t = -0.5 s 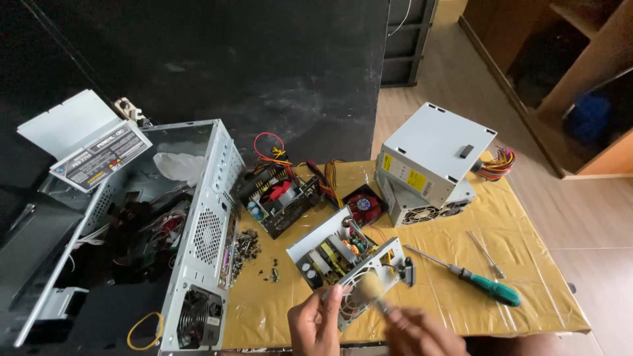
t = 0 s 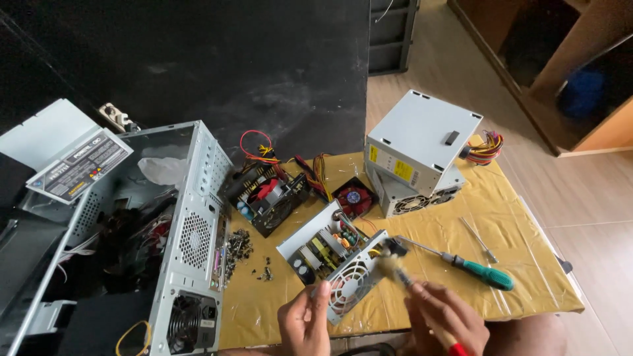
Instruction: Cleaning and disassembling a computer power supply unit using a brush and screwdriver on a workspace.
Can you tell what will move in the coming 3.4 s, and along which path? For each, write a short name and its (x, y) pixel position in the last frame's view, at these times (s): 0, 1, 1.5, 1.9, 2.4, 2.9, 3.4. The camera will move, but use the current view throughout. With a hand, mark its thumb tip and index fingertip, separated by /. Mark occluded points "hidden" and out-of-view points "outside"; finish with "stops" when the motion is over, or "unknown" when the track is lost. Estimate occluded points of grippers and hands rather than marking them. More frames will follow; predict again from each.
open power supply unit with exposed circuit board: (332, 259) (352, 266) (357, 272) (365, 274) (373, 277) (380, 292) (371, 280)
wooden brush with red-tipped handle: (419, 300) (435, 349) (380, 345) (398, 318) (409, 320) (426, 348) (413, 337)
left hand: (324, 287)/(339, 293) (368, 316)/(370, 301) (328, 293)/(331, 270) (334, 325)/(342, 284) (353, 308)/(353, 285) (363, 336)/(358, 295) (359, 176)/(354, 180)
right hand: (405, 295)/(413, 286) (415, 333)/(397, 339) (359, 342)/(377, 336) (391, 328)/(404, 327) (404, 325)/(410, 320) (413, 336)/(419, 339) (403, 324)/(398, 321)

